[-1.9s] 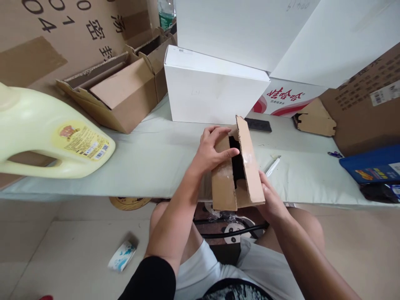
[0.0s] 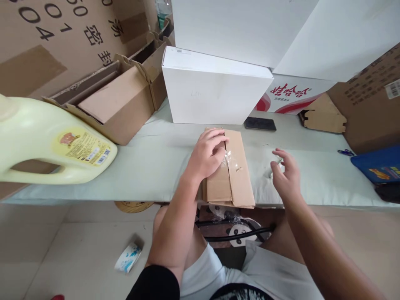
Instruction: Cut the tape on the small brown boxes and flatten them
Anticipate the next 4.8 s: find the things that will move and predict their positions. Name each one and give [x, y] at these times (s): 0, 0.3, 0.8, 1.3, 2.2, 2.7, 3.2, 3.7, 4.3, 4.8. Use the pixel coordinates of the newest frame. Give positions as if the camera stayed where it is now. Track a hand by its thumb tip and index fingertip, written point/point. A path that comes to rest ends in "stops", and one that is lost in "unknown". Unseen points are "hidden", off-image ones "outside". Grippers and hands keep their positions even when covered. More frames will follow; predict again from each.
white utility knife: [277, 167] [272, 170] [277, 172] [287, 178] [263, 182] [254, 179] [256, 183] [261, 187] [265, 193] [276, 193]
right hand: [270, 163]/[267, 155] [266, 171]/[265, 164] [278, 173]/[277, 157] [263, 156]/[255, 155] [238, 165]/[240, 161] [233, 164]/[236, 161] [235, 168]/[239, 167] [238, 170]/[241, 170] [240, 176]/[244, 177] [245, 177]/[247, 179]

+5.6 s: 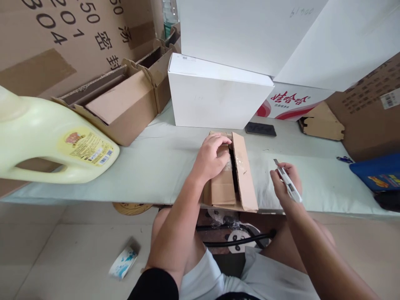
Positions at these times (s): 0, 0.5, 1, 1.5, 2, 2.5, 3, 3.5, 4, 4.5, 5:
small brown taped cardboard box: [231, 172] [232, 172] [232, 171] [238, 172] stops
white utility knife: [288, 182] [262, 176] [261, 176] hidden hidden hidden hidden hidden hidden hidden hidden
left hand: [223, 152]/[232, 147] [228, 147]/[232, 157] [225, 142]/[229, 151] [230, 149]/[228, 154] [234, 151]/[232, 155] [234, 152]/[233, 156] [235, 152]/[234, 156] [236, 154]/[234, 157] stops
right hand: [272, 171]/[276, 168] [265, 179]/[263, 169] [268, 183]/[261, 177] [268, 194]/[262, 199] [264, 188]/[259, 190] [262, 190]/[246, 187] [252, 186]/[240, 188] [240, 180]/[240, 185] [238, 180]/[239, 185] [240, 180]/[235, 184] [240, 181]/[235, 186]

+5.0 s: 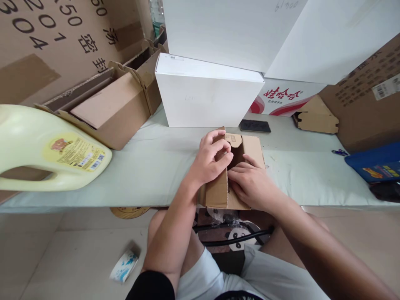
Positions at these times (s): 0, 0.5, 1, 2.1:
left hand: [229, 154]/[228, 157] [229, 154]/[229, 157] [229, 154]/[230, 157] [209, 151]/[207, 152]

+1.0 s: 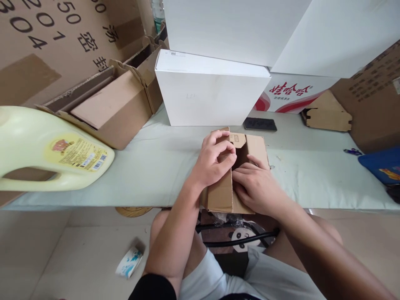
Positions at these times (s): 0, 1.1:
left hand: [233, 155]/[233, 158] [212, 151]/[209, 153]

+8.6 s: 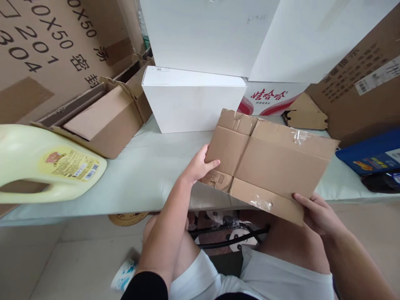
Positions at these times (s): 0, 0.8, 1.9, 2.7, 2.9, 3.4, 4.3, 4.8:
small brown taped cardboard box: [267, 164] [364, 131] [296, 117] stops
small brown open-flapped cardboard box: [94, 121] [94, 121] [94, 121] [94, 121] [94, 121] [94, 121] [102, 120] [129, 133]
left hand: [223, 160]/[218, 147] [223, 154]/[218, 155] [216, 155]/[214, 157] [216, 153]/[215, 155] [207, 150]/[206, 152] [147, 147]/[148, 149] [91, 164]/[90, 169] [28, 187]/[28, 197]
right hand: [293, 196]/[291, 192] [342, 166]/[355, 163] [295, 129]/[295, 130] [276, 134]/[275, 134] [253, 144]/[252, 139] [174, 160]/[169, 151] [96, 141]/[75, 133] [145, 156]/[150, 158]

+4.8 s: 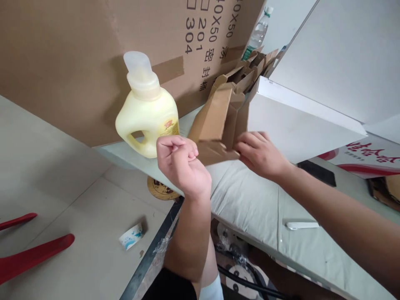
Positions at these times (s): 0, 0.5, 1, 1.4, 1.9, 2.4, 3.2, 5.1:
small brown open-flapped cardboard box: [219, 123] [253, 164] [253, 159] [285, 175] [289, 178] [291, 174] [287, 171] [283, 180]
left hand: [185, 142]/[183, 151] [238, 139]/[234, 130] [244, 144]/[238, 133] [246, 139]/[249, 134] [267, 157]/[252, 173] [269, 165]/[252, 171] [272, 166]/[254, 171] [283, 162]/[264, 152]
right hand: [234, 152]/[232, 155] [316, 186]/[301, 184] [282, 198]/[276, 200] [342, 210]/[344, 222] [334, 211]/[321, 200] [336, 187]/[327, 178] [311, 181]/[315, 175] [308, 183]/[307, 172]

